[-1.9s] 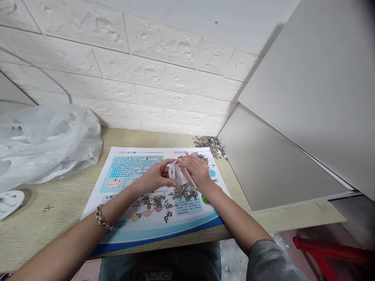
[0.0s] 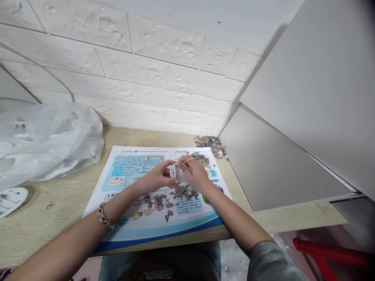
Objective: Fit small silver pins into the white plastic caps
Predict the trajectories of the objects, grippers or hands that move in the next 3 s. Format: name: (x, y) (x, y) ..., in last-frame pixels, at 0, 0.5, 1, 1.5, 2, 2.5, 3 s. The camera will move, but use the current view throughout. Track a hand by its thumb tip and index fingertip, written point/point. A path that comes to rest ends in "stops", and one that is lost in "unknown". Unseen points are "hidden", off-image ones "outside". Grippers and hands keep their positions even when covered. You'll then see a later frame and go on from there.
white plastic cap: (178, 173) (179, 170) (180, 163) (177, 165) (168, 159) stops
thin wooden stick: (187, 161) (198, 160) (195, 155) (190, 154) hidden hidden hidden
left hand: (180, 183)/(181, 169) (181, 179)/(182, 164) (177, 174)/(176, 154) (171, 174)/(172, 173) (171, 160)/(173, 159) stops
right hand: (180, 163)/(179, 167) (188, 160)/(184, 164) (184, 159)/(187, 153) (184, 156)/(183, 156) (177, 163)/(173, 172) (176, 166)/(174, 174) (176, 166)/(180, 174)

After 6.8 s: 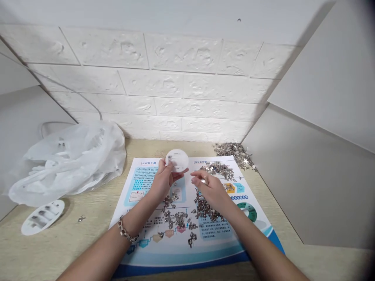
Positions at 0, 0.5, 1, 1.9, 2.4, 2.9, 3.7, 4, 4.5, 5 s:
white plastic cap: (177, 161) (193, 168) (176, 162) (168, 161) (170, 161) (186, 174) (189, 175) stops
left hand: (177, 162)/(172, 164) (189, 172)/(188, 174) (178, 163)/(176, 159) (170, 165)/(163, 159) (170, 164)/(165, 154) (188, 180)/(192, 182) (193, 184)/(194, 187) (191, 183)/(194, 186) (192, 183)/(193, 185) (192, 183)/(193, 182)
right hand: (193, 177)/(190, 175) (201, 175)/(203, 184) (199, 178)/(198, 183) (185, 197)/(179, 198) (181, 199)/(180, 201) (194, 184)/(190, 185) (195, 182)/(192, 182) (195, 183)/(191, 181) (196, 182)/(192, 182) (196, 178)/(195, 180)

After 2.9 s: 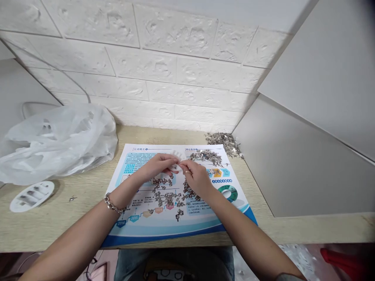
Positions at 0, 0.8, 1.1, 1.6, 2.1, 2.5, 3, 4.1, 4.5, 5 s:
white plastic cap: (176, 158) (179, 158) (179, 158) (181, 158) (180, 158) (183, 165) (186, 168) stops
left hand: (178, 164)/(182, 165) (182, 167)/(183, 169) (181, 166)/(183, 168) (181, 166)/(183, 168) (182, 166)/(183, 166) (182, 169)/(180, 149) (185, 174)/(190, 157) (187, 172)/(189, 156) stops
right hand: (183, 167)/(180, 169) (185, 165)/(181, 166) (184, 166)/(181, 165) (185, 165)/(182, 166) (186, 162)/(184, 165) (191, 160)/(188, 160) (192, 160)/(189, 161) (190, 163)/(186, 158) (191, 163)/(187, 162) (190, 165)/(188, 166)

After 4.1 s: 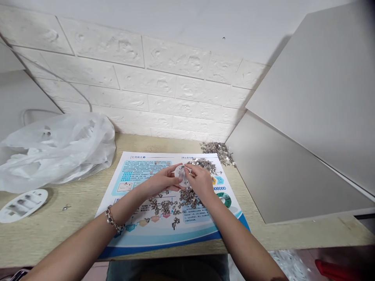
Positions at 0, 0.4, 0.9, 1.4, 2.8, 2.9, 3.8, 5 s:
left hand: (184, 180)/(186, 165) (185, 180)/(188, 166) (185, 178)/(186, 166) (182, 178)/(185, 165) (181, 172)/(179, 179) (181, 172)/(179, 179) (180, 174)/(183, 177) (182, 172)/(181, 180)
right hand: (187, 171)/(183, 166) (187, 171)/(184, 170) (186, 173)/(184, 174) (185, 173)/(182, 173) (184, 171)/(182, 173) (184, 172)/(182, 173) (183, 171)/(183, 174) (183, 173)/(181, 171)

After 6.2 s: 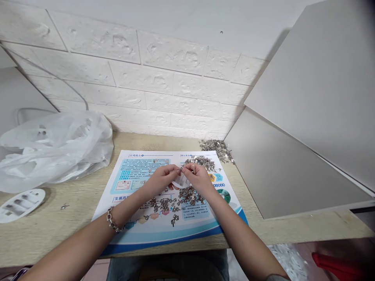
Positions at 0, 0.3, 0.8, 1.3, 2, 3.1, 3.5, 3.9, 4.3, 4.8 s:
white plastic cap: (181, 180) (181, 180) (182, 170) (191, 179) (193, 191) (180, 174) stops
small silver pin: (181, 169) (181, 169) (182, 158) (192, 163) (193, 171) hidden hidden hidden hidden hidden
left hand: (181, 172)/(180, 179) (180, 172)/(180, 179) (182, 160)/(181, 169) (186, 163)/(185, 179) (185, 174)/(184, 192) (185, 174)/(186, 163) stops
right hand: (183, 170)/(183, 174) (184, 171)/(182, 173) (186, 161)/(183, 165) (197, 171)/(197, 171) (195, 172)/(194, 181) (187, 166)/(185, 168) (186, 165)/(183, 166) stops

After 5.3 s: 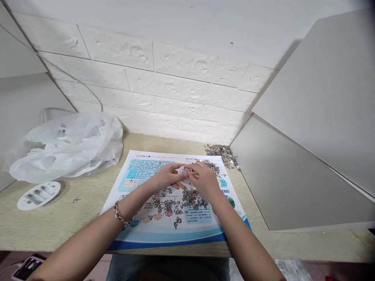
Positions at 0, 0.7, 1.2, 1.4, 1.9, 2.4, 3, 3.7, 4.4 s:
white plastic cap: (185, 175) (186, 179) (188, 178) (189, 178) (190, 181) (191, 182) stops
left hand: (190, 176)/(192, 167) (189, 181)/(193, 169) (190, 178)/(192, 169) (191, 179)/(192, 171) (193, 181)/(197, 171) (193, 184)/(196, 171) stops
right hand: (189, 170)/(186, 170) (189, 172)/(188, 176) (189, 167)/(193, 178) (203, 159)/(194, 160) (196, 158)/(193, 170) (197, 158)/(194, 170) (198, 159)/(194, 172) (196, 160)/(193, 173) (199, 161)/(195, 173)

